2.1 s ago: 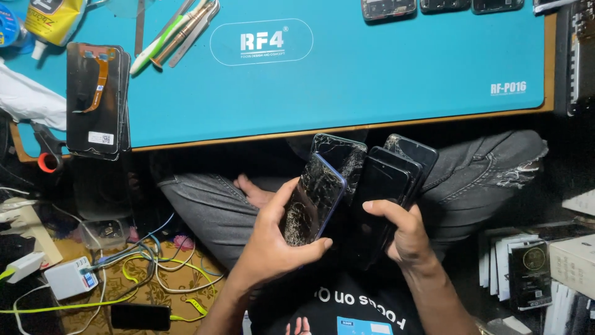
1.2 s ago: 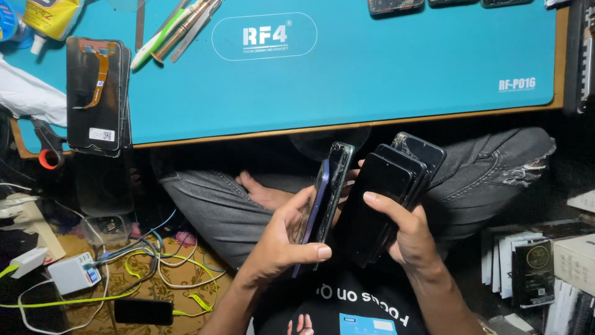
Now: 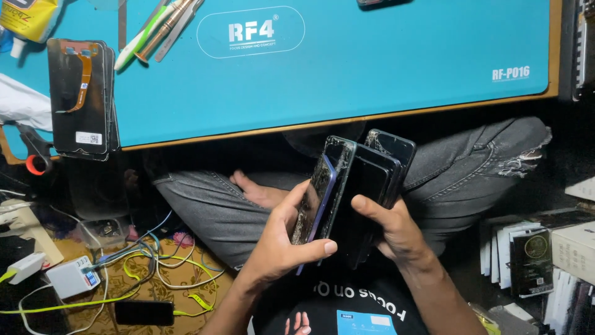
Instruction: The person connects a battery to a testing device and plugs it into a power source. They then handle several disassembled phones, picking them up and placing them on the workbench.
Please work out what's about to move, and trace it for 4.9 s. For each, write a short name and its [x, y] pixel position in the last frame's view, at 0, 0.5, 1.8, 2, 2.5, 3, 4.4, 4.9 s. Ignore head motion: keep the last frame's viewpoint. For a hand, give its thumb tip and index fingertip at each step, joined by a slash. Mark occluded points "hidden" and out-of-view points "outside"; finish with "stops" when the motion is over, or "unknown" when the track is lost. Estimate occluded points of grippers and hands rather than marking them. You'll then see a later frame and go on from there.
bunch of cracked phones (purple, green, black): [323, 203] [320, 201] [325, 206] [316, 206] [305, 206] [296, 202] [292, 198] [288, 196]
bunch of cracked black phones: [377, 194] [371, 195] [378, 195] [377, 197] [388, 202] [397, 202] [383, 212] [380, 210]
blue Oppo phone: hidden hidden [364, 204] [358, 202] [374, 206] [386, 208] [329, 202] [324, 201]
left hand: [331, 249]/[328, 181] [321, 244]/[314, 176] [329, 233]/[332, 189] [316, 231]/[327, 181] [297, 241]/[318, 179] [291, 239]/[323, 187] [298, 231]/[309, 186] [306, 225]/[316, 175]
right hand: [357, 202]/[347, 183] [362, 200]/[350, 193] [355, 202]/[341, 186] [360, 201]/[346, 185] [391, 199]/[352, 165] [423, 186]/[363, 161] [400, 200]/[367, 191] [401, 199]/[368, 192]

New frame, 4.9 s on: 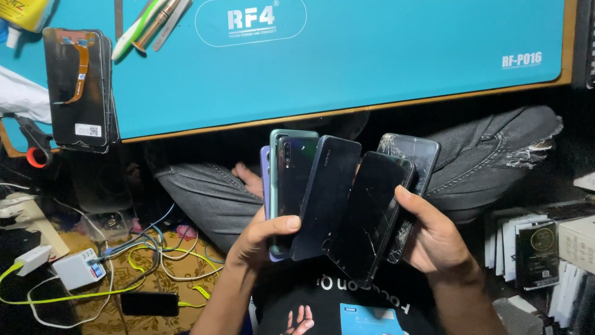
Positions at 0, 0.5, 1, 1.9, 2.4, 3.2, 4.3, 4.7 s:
bunch of cracked phones (purple, green, black): [288, 194] [281, 195] [290, 193] [303, 195] [284, 193] [320, 190] [306, 202] [303, 202]
bunch of cracked black phones: [383, 207] [398, 206] [390, 195] [358, 192] [360, 196] [365, 189] [371, 199] [364, 200]
blue Oppo phone: [325, 198] [317, 199] [320, 195] [321, 197] [311, 188] [334, 193] [368, 209] [362, 207]
left hand: [307, 224]/[317, 172] [289, 228]/[316, 178] [315, 233]/[308, 173] [323, 233]/[317, 179] [312, 227]/[300, 171] [345, 237]/[329, 177] [324, 239]/[330, 186] [321, 241]/[325, 187]
right hand: [405, 196]/[371, 188] [421, 178]/[364, 162] [382, 184]/[356, 160] [355, 189]/[337, 177] [401, 167]/[351, 149] [347, 203]/[337, 179] [400, 189]/[343, 166] [390, 189]/[349, 167]

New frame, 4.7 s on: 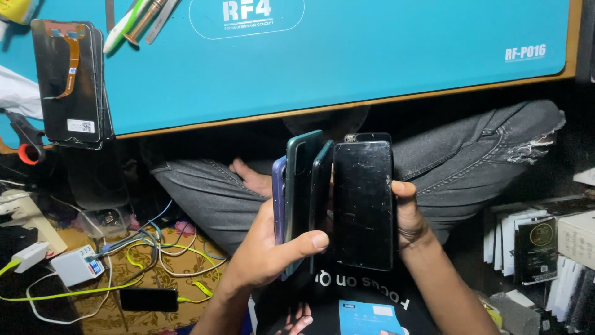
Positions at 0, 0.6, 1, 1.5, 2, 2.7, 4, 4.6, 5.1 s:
bunch of cracked phones (purple, green, black): [302, 200] [287, 191] [272, 190] [260, 208] [260, 201] [335, 190] [575, 214] [536, 173] [506, 160]
bunch of cracked black phones: [365, 197] [387, 182] [397, 79] outside outside [360, 170] hidden hidden hidden
blue Oppo phone: [363, 205] [354, 194] [361, 114] [294, 36] [302, 30] [311, 44] stops
left hand: [320, 240]/[325, 184] [313, 226]/[311, 186] [301, 222]/[302, 198] [267, 238]/[289, 189] [274, 233]/[286, 187] [345, 230]/[320, 176] [444, 237]/[414, 156] [482, 222]/[458, 183] [463, 213]/[439, 181]
right hand: [392, 186]/[350, 163] [371, 183]/[349, 157] [347, 133]/[368, 87] [299, 49]/outside [301, 45]/outside [359, 189]/[314, 172] outside/[559, 162] [533, 172]/[529, 174] [504, 160]/[501, 152]

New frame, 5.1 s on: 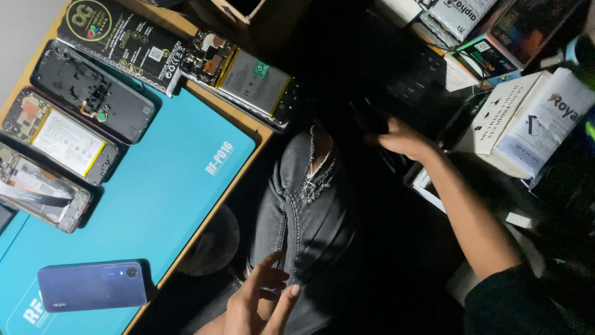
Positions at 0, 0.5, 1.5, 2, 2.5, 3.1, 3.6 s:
blue Oppo phone: [92, 287] [92, 287] [92, 287] [92, 287] [92, 287] [92, 287] [85, 296]
left hand: [298, 289]/[280, 261] [291, 287]/[270, 258] [316, 239]/[322, 227] [313, 238]/[319, 229] [173, 281]/[222, 257] outside outside
right hand: [372, 141]/[371, 129] [369, 144]/[377, 109] [379, 138]/[382, 106] [370, 138]/[376, 107] [305, 165]/[306, 149] outside outside/[36, 327]

